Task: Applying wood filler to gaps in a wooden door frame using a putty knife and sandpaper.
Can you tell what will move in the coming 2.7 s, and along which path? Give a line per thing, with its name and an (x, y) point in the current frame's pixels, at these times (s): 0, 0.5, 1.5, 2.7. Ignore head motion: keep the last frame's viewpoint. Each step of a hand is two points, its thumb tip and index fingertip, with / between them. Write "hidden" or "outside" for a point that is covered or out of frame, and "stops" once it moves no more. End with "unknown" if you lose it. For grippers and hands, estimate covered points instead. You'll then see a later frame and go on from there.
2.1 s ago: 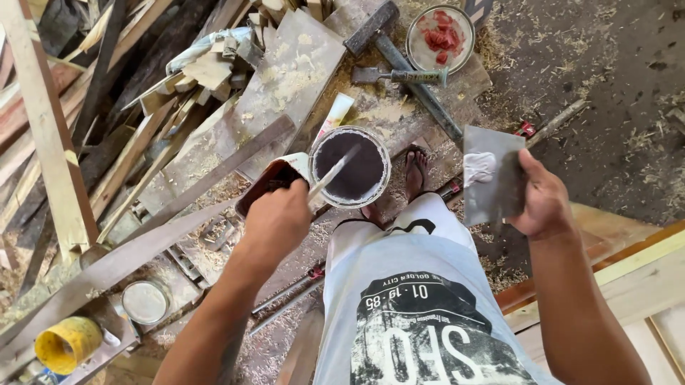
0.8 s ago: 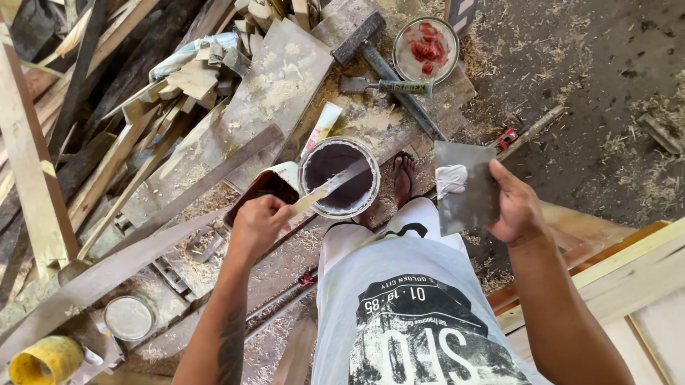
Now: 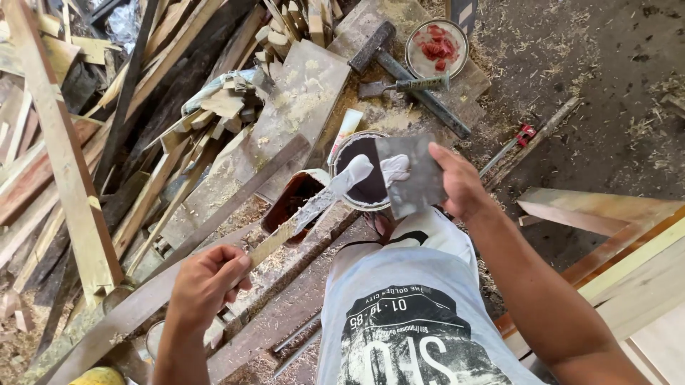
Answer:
wooden stirring stick: (304, 217) (320, 234) (321, 240) (314, 219)
large metal scraper plate: (411, 174) (391, 181) (397, 183) (472, 153)
left hand: (245, 257)/(248, 265) (279, 289)/(270, 284) (258, 297)/(261, 296) (263, 257)/(265, 261)
right hand: (437, 145)/(419, 146) (417, 148)/(400, 148) (428, 154)/(411, 151) (506, 129)/(478, 127)

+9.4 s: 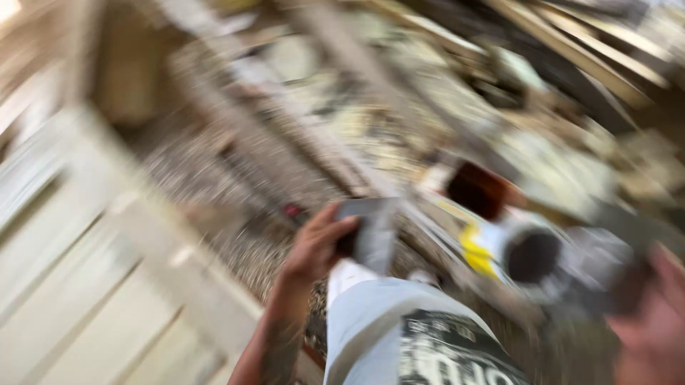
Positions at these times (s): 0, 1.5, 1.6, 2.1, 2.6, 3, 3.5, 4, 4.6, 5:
large metal scraper plate: (608, 262) outside outside outside outside outside outside outside outside outside
small dark metal scraper: (367, 231) outside outside outside outside outside (683, 375) outside (678, 363) (637, 350)
left hand: (350, 219)/(360, 204) outside outside outside outside outside (676, 373)/(684, 358) outside (674, 368)/(682, 356) (635, 368)/(647, 350)
right hand: (656, 245)/(621, 226) outside outside outside outside outside outside outside outside outside

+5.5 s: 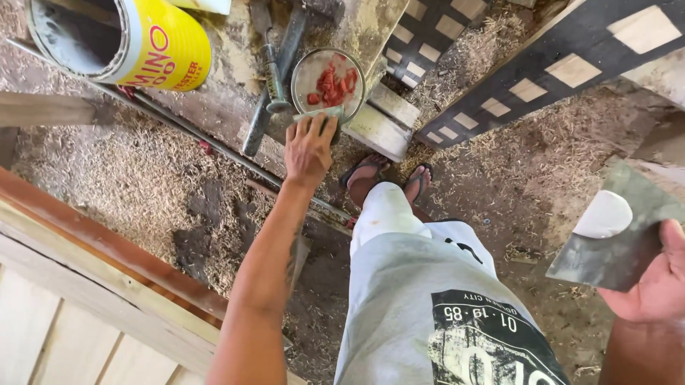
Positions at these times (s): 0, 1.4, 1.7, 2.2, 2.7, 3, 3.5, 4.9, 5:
large metal scraper plate: (618, 227) (611, 223) (613, 226) (607, 233) (610, 236) (611, 239) (611, 238) (375, 248) (383, 252)
small dark metal scraper: (322, 119) (328, 122) (328, 122) (324, 115) (329, 115) (330, 111) (331, 125) (335, 304) (365, 325)
left hand: (324, 140)/(332, 116) (320, 135)/(330, 116) (319, 130)/(331, 116) (320, 131)/(330, 111) (328, 127)/(336, 111) (330, 125)/(336, 106) (332, 133)/(336, 119) (351, 337)/(336, 300) (370, 345)/(353, 307)
right hand: (675, 228)/(626, 202) (671, 217)/(633, 191) (673, 222)/(637, 201) (664, 227)/(631, 205) (671, 229)/(632, 205) (668, 232)/(633, 208) (673, 235)/(634, 229) (396, 228)/(370, 214) (399, 224)/(371, 209)

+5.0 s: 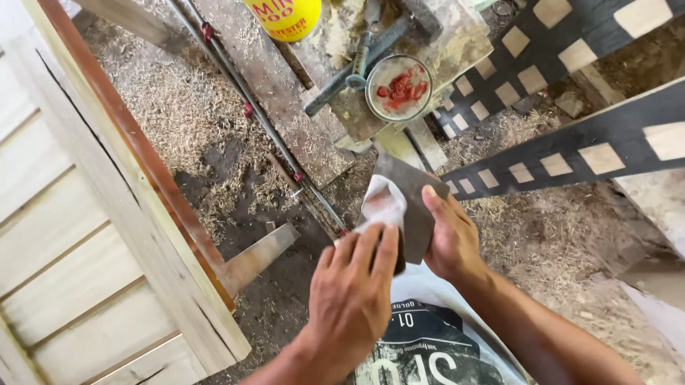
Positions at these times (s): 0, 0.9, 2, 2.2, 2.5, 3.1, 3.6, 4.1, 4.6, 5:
large metal scraper plate: (405, 209) (450, 234) (450, 249) (439, 235) (440, 220) (458, 233) (442, 221) (433, 241) (434, 243) (428, 240)
small dark metal scraper: (383, 238) (408, 268) (385, 250) (401, 253) (403, 260) (418, 276) (385, 292) (397, 276) (400, 275) (409, 285)
left hand: (379, 259)/(381, 219) (423, 291)/(435, 278) (374, 250)/(369, 229) (389, 249)/(384, 227) (384, 257)/(378, 229) (433, 304)/(438, 304) (381, 321)/(366, 290) (409, 300)/(393, 268) (415, 302)/(403, 274) (420, 304)/(408, 271)
right hand: (431, 187)/(408, 171) (462, 188)/(428, 207) (435, 201)/(419, 212) (427, 193)/(415, 204) (430, 179)/(420, 189) (459, 189)/(429, 211) (474, 204)/(445, 184) (461, 246)/(425, 217) stops

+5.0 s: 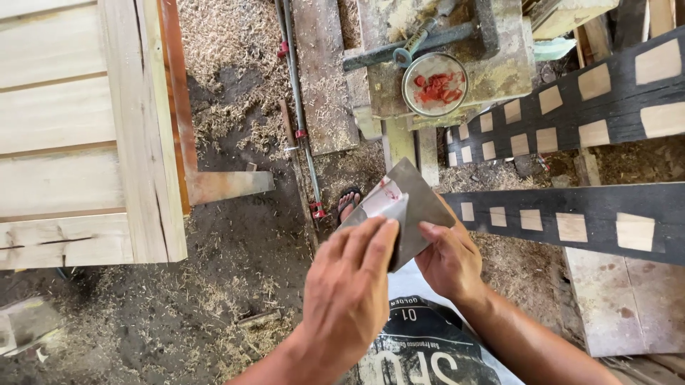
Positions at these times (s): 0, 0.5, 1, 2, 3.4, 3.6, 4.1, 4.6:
small dark metal scraper: (377, 228) (378, 231) (376, 238) (374, 221) (368, 243) (367, 251) (368, 241) (367, 279)
left hand: (377, 251)/(383, 213) (376, 258)/(384, 219) (375, 263)/(384, 222) (370, 247)/(375, 209) (370, 271)/(389, 237) (369, 277)/(389, 243) (361, 262)/(378, 227) (362, 286)/(382, 255)
right hand: (429, 224)/(412, 191) (430, 217)/(411, 183) (425, 221)/(405, 190) (421, 222)/(404, 187) (433, 195)/(405, 181) (435, 193)/(410, 178) (429, 196)/(403, 183) (428, 195)/(404, 181)

